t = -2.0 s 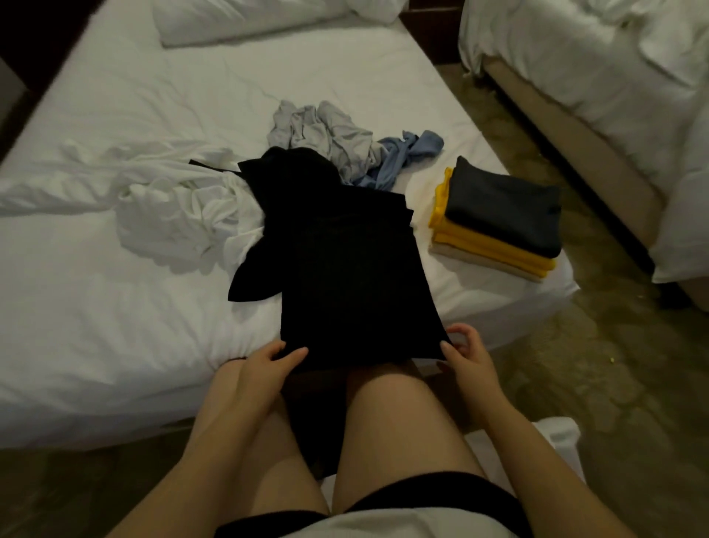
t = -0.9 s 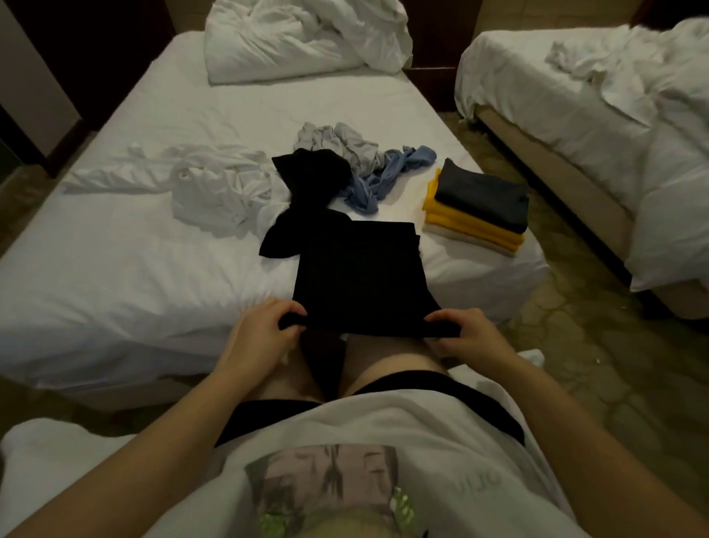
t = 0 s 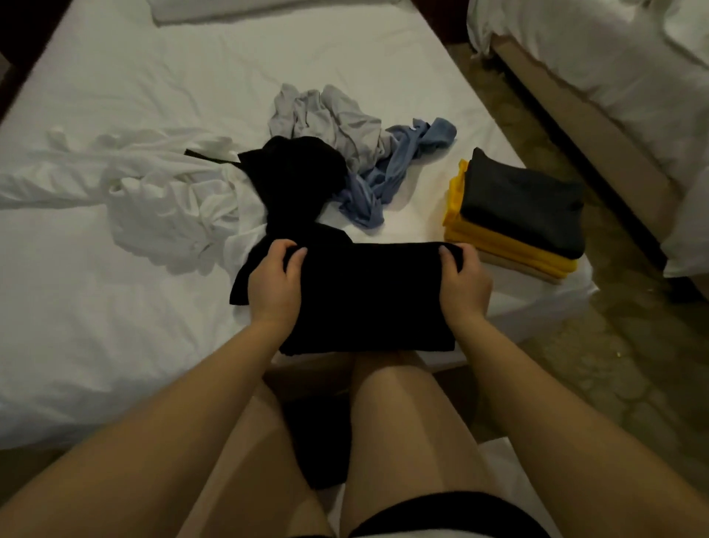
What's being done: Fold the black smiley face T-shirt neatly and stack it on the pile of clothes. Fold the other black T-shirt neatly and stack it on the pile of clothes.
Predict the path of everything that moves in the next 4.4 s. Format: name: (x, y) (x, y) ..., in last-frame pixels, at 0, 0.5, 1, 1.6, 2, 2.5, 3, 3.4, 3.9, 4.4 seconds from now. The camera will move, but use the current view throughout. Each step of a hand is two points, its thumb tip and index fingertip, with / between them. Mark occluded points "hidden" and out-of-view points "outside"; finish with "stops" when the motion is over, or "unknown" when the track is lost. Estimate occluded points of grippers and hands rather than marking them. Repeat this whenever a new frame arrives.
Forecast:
black smiley face T-shirt: (371, 297) (367, 294) (379, 292) (533, 187) (509, 205) (525, 190) (528, 198) stops
plain black T-shirt: (292, 200) (292, 200) (292, 200) (292, 200) (292, 200) (292, 200) (292, 200) (291, 213) (286, 124) (372, 97)
left hand: (299, 246)/(298, 247) (312, 243)/(293, 245) (321, 274)/(315, 280) (466, 162)/(455, 156) (455, 178)/(444, 180) (458, 171)/(433, 155) (276, 213)/(246, 199) (260, 243)/(240, 223) (279, 141)/(234, 106) (332, 44)/(334, 13)
right hand: (446, 246)/(443, 251) (428, 244)/(439, 248) (433, 264)/(434, 260) (609, 176)/(626, 177) (562, 206)/(575, 211) (571, 196)/(607, 182) (384, 191)/(393, 177) (305, 248)/(317, 235) (306, 12)/(302, 25) outside

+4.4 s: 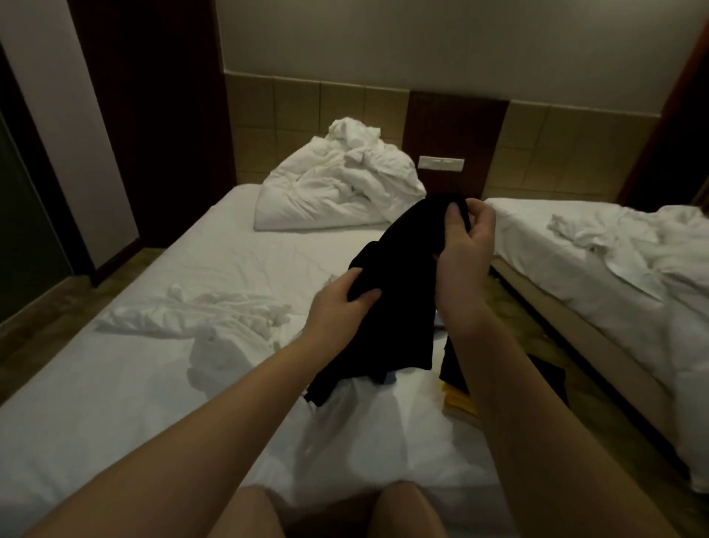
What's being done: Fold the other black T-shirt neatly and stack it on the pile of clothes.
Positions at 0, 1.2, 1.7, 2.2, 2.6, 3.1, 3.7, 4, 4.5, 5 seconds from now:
plain black T-shirt: (393, 305) (377, 266) (365, 321) (314, 332) (319, 329) (341, 349) (354, 210) (355, 347) (343, 397) (337, 466)
left hand: (379, 288)/(381, 278) (333, 33)/(342, 43) (211, 36)/(225, 58) (310, 69)/(321, 88) (234, 83)/(253, 95) (216, 205)/(218, 210) (198, 115)/(207, 119) (219, 344)/(228, 341) (229, 412)/(232, 437) (246, 466)/(242, 478)
right hand: (452, 202)/(455, 198) (483, 47)/(457, 76) (555, 53)/(532, 68) (362, 184)/(358, 168) (375, 228)/(371, 241) (378, 253)/(389, 262) (399, 166)/(407, 166) (387, 407)/(386, 401) (364, 481)/(364, 465) (372, 461)/(365, 461)

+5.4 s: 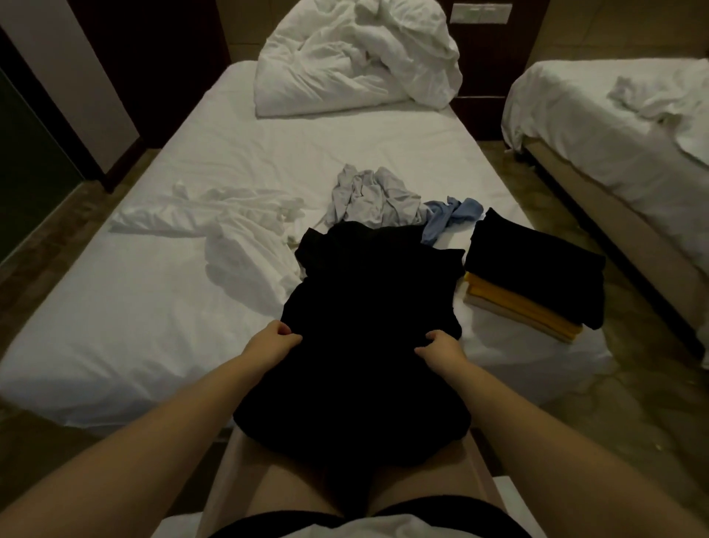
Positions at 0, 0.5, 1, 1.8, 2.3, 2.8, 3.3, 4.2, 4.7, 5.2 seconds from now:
plain black T-shirt: (363, 338) (361, 348) (367, 344) (369, 319) (368, 315) (325, 172) (423, 28) (406, 170) (365, 150) (364, 78)
left hand: (297, 333)/(294, 337) (375, 328)/(385, 317) (378, 256)/(383, 285) (333, 209)/(348, 212) (366, 223)/(374, 199) outside outside outside outside outside
right hand: (420, 350)/(419, 336) (412, 308)/(408, 309) (427, 250)/(408, 226) (373, 236)/(374, 245) (377, 216)/(421, 151) outside/(368, 24) outside outside outside outside

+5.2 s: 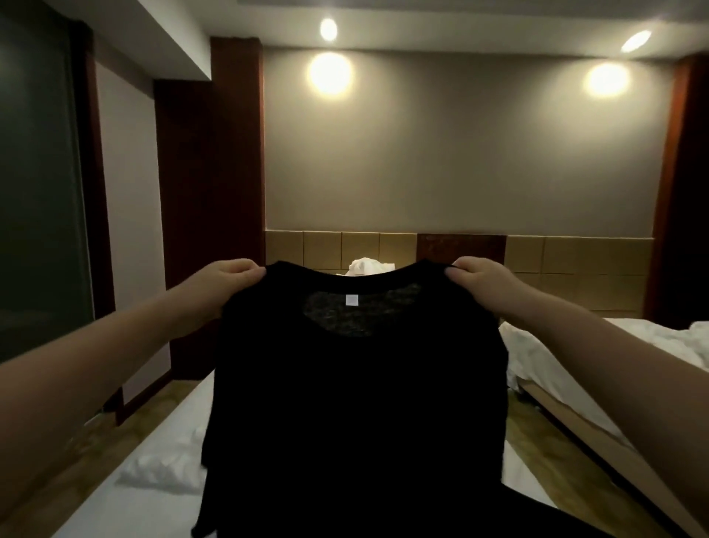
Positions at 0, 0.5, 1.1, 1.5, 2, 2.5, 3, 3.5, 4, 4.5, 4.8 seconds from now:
plain black T-shirt: (360, 416) (354, 531) outside outside (315, 474) (347, 386) (378, 430) (383, 448) (415, 450) (390, 460) (388, 447)
left hand: (264, 273)/(272, 290) (330, 379)/(341, 383) (324, 429)/(319, 421) (321, 444)/(338, 450) (321, 340)/(339, 349) (331, 289)/(338, 286) (354, 362)/(368, 369) (333, 400)/(347, 405) (376, 440)/(384, 453) (314, 383)/(316, 379) (307, 361)/(311, 363)
right hand: (441, 271)/(441, 285) (375, 385)/(362, 388) (320, 448)/(299, 440) (332, 444)/(332, 425) (336, 360)/(341, 353) (336, 254)/(336, 239) (353, 290)/(357, 290) (393, 291)/(391, 292) (405, 288)/(406, 290) (441, 306)/(427, 287) (442, 299)/(427, 288)

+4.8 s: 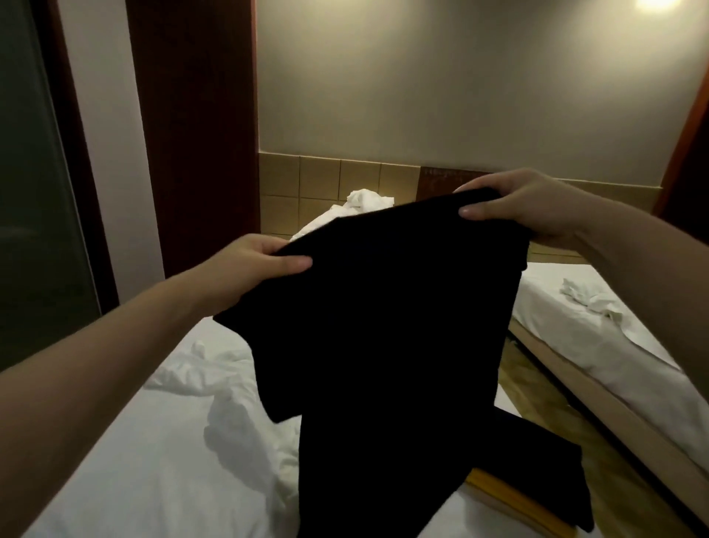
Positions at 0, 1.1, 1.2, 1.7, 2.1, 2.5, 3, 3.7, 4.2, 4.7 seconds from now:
plain black T-shirt: (393, 355) (392, 379) (392, 379) (405, 325) (403, 322) (395, 353) (405, 326) (421, 338) (424, 215) (410, 380)
left hand: (316, 268)/(318, 273) (295, 277)/(291, 272) (293, 275)/(286, 272) (295, 221)/(285, 214) (281, 218)/(289, 216) (303, 235)/(307, 227) (313, 235)/(319, 231) (326, 255)/(335, 246) (359, 157)/(361, 154) (307, 347)/(312, 351)
right hand: (461, 214)/(446, 202) (479, 268)/(465, 267) (477, 263)/(464, 257) (487, 147)/(491, 131) (482, 156)/(484, 137) (467, 203)/(462, 190) (487, 190)/(486, 182) (473, 229)/(474, 228) (491, 127)/(496, 120) (474, 357)/(473, 345)

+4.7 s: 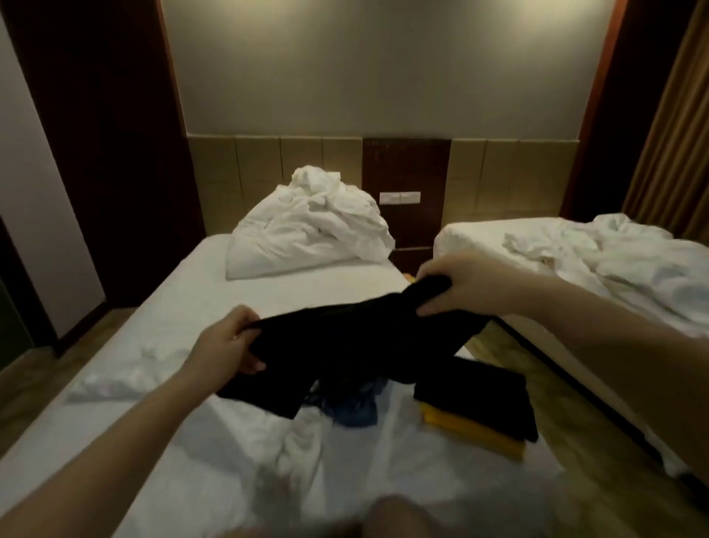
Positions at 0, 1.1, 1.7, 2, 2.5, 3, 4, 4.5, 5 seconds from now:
plain black T-shirt: (360, 342) outside outside outside outside outside outside outside outside
left hand: (254, 328)/(260, 331) outside outside outside outside outside outside outside outside
right hand: (415, 309)/(414, 298) outside outside outside outside outside outside outside outside

